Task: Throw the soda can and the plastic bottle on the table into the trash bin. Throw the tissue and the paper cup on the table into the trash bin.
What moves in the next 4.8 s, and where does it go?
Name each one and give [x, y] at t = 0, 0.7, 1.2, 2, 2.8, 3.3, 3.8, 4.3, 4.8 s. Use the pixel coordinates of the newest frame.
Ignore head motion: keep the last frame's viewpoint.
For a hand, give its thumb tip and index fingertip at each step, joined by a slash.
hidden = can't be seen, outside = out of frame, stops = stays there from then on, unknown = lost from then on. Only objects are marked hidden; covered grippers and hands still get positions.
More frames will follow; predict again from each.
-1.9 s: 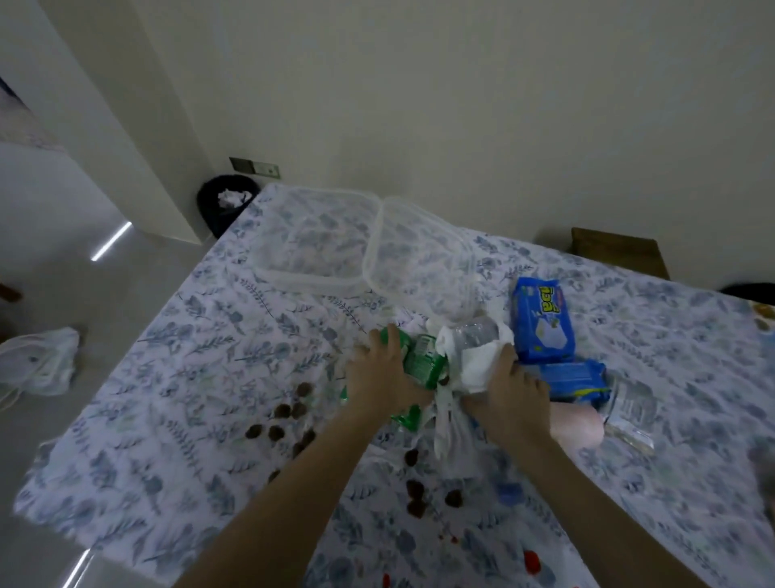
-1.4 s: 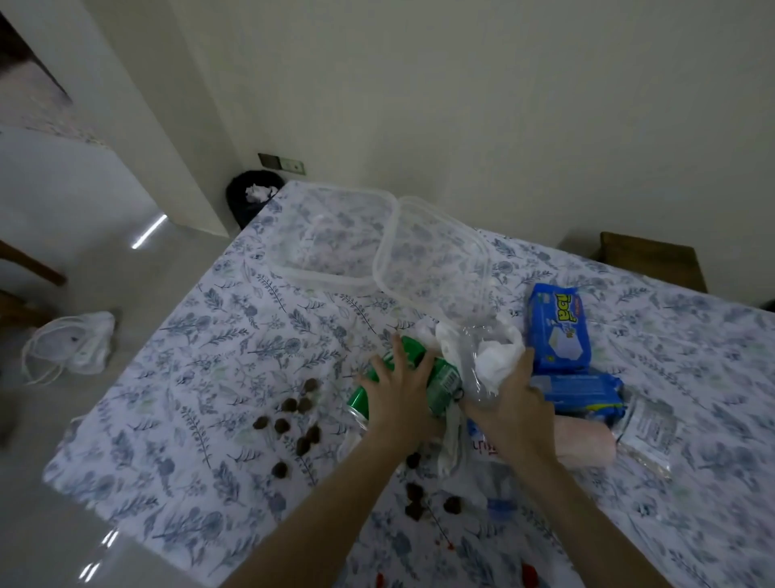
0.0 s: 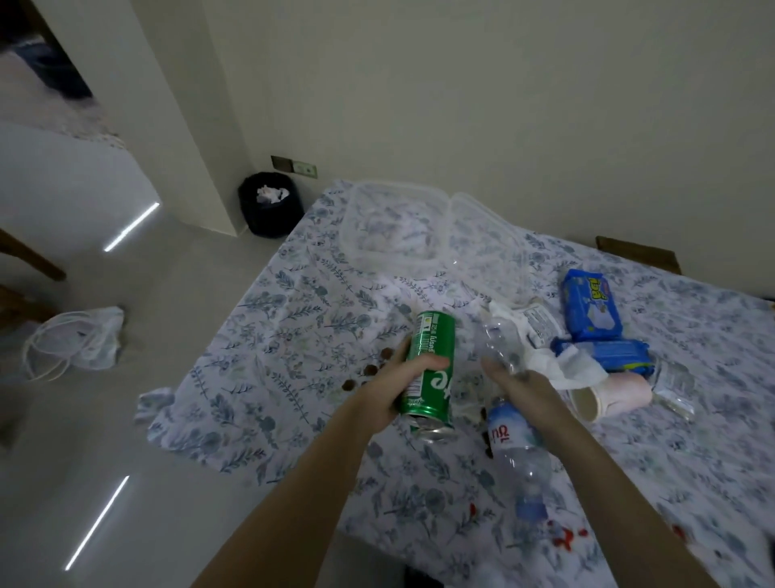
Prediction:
green soda cans: [431, 370] [178, 384] [61, 378] [207, 348] [258, 387] [258, 387] hidden hidden hidden
clear plastic bottle with blue cap: [511, 418] [280, 374] [168, 369] [246, 346] [274, 387] [274, 387] hidden hidden hidden
left hand: [448, 370]/[433, 343] [177, 375]/[182, 359] [32, 363]/[50, 351] [194, 326]/[198, 326] [244, 348]/[249, 356] [192, 270]/[189, 272] [257, 317]/[259, 324] [432, 410]/[431, 400] [480, 409]/[483, 386]
right hand: [480, 358]/[490, 380] [237, 329]/[254, 337] [120, 333]/[143, 350] [218, 318]/[225, 325] [255, 342]/[269, 347] [198, 264]/[214, 261] [299, 330]/[326, 323] [500, 467]/[523, 453] [606, 427]/[624, 406]

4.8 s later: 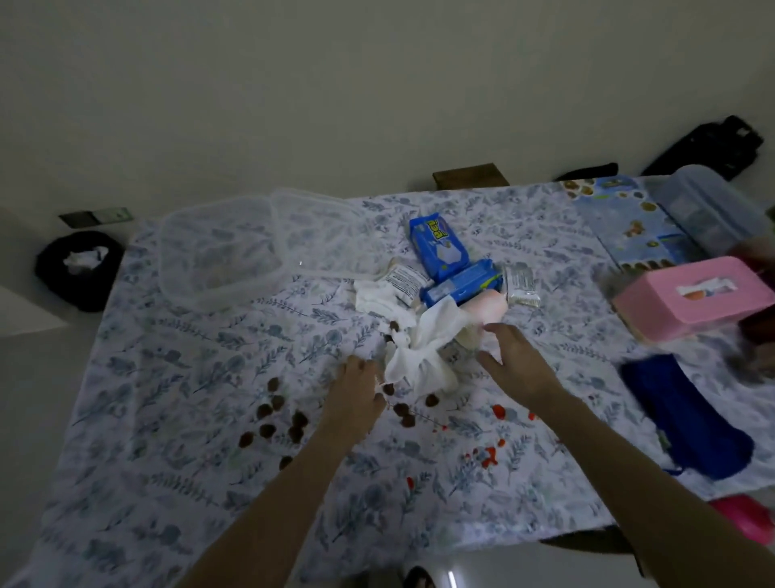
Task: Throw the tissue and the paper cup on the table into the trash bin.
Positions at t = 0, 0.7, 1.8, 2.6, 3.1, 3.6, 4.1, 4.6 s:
crumpled white tissue: [424, 347] [405, 325] [396, 305] [346, 373] [278, 378] outside outside [60, 458]
pink paper cup: [482, 315] [466, 321] [444, 311] [413, 321] [319, 349] outside [2, 466] [110, 430]
left hand: [379, 391]/[375, 368] [431, 351]/[440, 337] [389, 316]/[378, 296] [351, 385]/[336, 368] [287, 385]/[275, 382] outside outside [56, 449]/[53, 449]
right hand: [478, 352]/[486, 326] [476, 352]/[468, 307] [437, 330]/[447, 297] [406, 340]/[417, 311] [304, 367]/[324, 349] outside outside/[23, 451] [83, 436]/[121, 424]

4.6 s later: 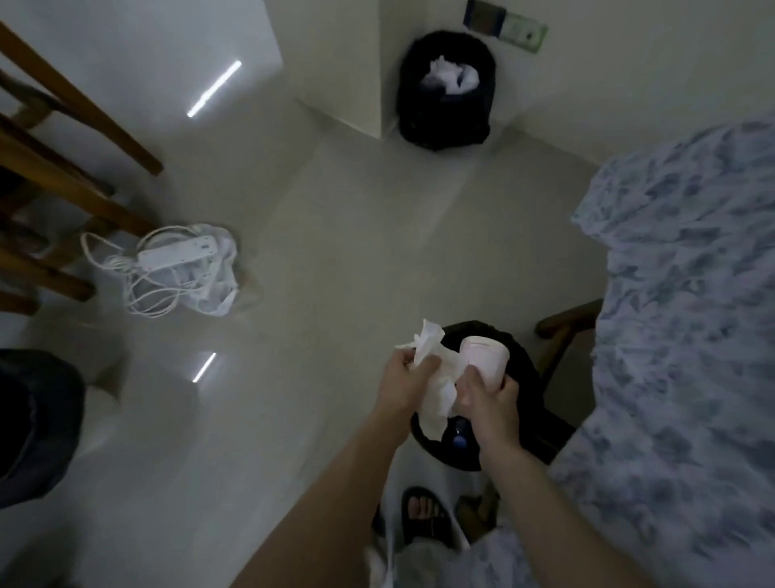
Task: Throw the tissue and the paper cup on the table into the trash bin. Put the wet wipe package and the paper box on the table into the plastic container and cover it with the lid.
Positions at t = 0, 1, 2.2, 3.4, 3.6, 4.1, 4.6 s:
crumpled white tissue: [434, 376] [508, 425] hidden hidden hidden hidden hidden
pink paper cup: [481, 369] [532, 406] hidden hidden hidden hidden hidden
left hand: [436, 361]/[435, 361] [518, 337]/[517, 332] unknown
right hand: [470, 366]/[496, 371] [571, 310]/[585, 296] unknown

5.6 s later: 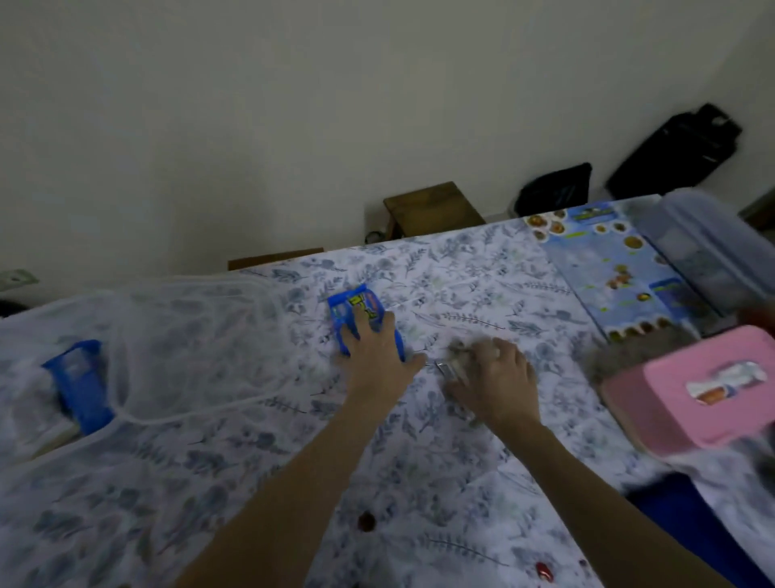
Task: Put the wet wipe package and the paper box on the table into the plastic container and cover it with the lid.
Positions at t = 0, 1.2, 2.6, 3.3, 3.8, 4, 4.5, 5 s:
blue packet with yellow logo: [363, 319] outside [2, 409] stops
small silver packet: [460, 364] [64, 369] [99, 398] [87, 398] stops
clear plastic lid: [200, 348] [200, 348] [83, 274] [57, 372] [74, 375] [74, 378] [70, 379] [90, 363]
left hand: [427, 355]/[388, 313] outside [18, 402]/[23, 376] outside outside outside outside outside
right hand: [447, 379]/[477, 348] outside/[13, 353] [12, 327]/[40, 298] [50, 365]/[83, 327] [87, 364]/[123, 326] [88, 371]/[125, 328] [84, 371]/[102, 320] [51, 391]/[106, 328]

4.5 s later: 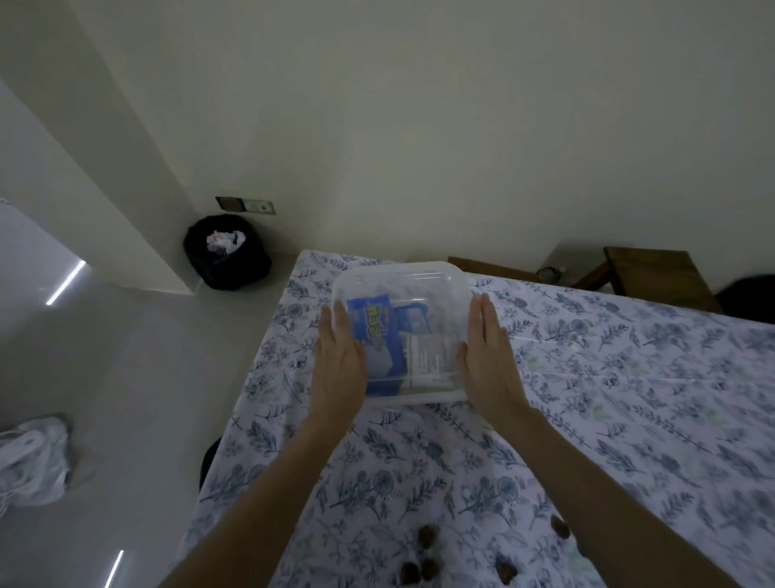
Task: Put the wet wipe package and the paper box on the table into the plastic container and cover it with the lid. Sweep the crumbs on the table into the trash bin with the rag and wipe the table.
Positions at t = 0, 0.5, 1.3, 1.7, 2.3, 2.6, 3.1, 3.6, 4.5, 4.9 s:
clear plastic lid: [402, 329] [408, 319] [415, 316] stops
brown crumbs: [426, 560] [426, 560] [426, 560] [426, 560] [426, 560] [426, 560] [426, 560] [426, 560] [382, 562] [377, 586]
left hand: [355, 336]/[336, 302] [360, 326]/[349, 289] [470, 403]/[468, 394] outside outside outside outside outside/[416, 581] [299, 587]/[291, 541] outside/[290, 542]
right hand: [460, 337]/[480, 300] [438, 344]/[469, 305] [543, 412]/[549, 379] outside outside outside outside outside/[643, 580] [452, 549]/[466, 509] outside

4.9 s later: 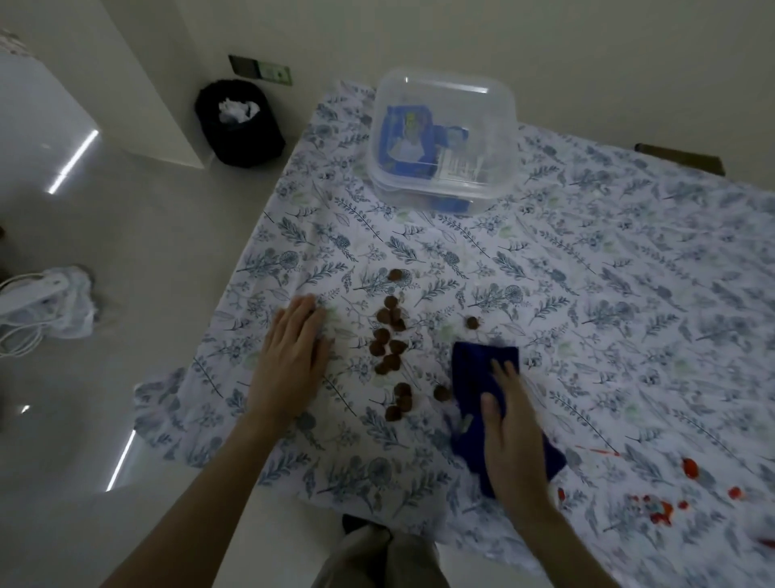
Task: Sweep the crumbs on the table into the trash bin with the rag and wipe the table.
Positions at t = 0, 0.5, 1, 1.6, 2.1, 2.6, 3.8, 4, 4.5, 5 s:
dark blue rag: [494, 412] [431, 385] [379, 305] [460, 376] [496, 332] [511, 313] [318, 250] [390, 263] [450, 371] [376, 334]
brown crumbs: [392, 346] [377, 332] [356, 292] [359, 306] [359, 306] [359, 306] [342, 306] [342, 309] stops
left hand: [327, 337]/[318, 309] [307, 357]/[296, 325] [292, 328]/[288, 305] [290, 315]/[289, 299] [292, 314]/[290, 296] [294, 313]/[290, 294] [293, 314]/[292, 292] [291, 315]/[290, 293] [291, 314]/[290, 297] [252, 311]/[245, 281]
right hand: [485, 393]/[492, 360] [369, 386]/[409, 341] [367, 295]/[382, 273] [483, 377]/[498, 355] [486, 338]/[502, 311] [503, 322]/[518, 303] [338, 275]/[329, 253] [417, 268]/[423, 248] [433, 394]/[479, 350] [366, 355]/[413, 327]

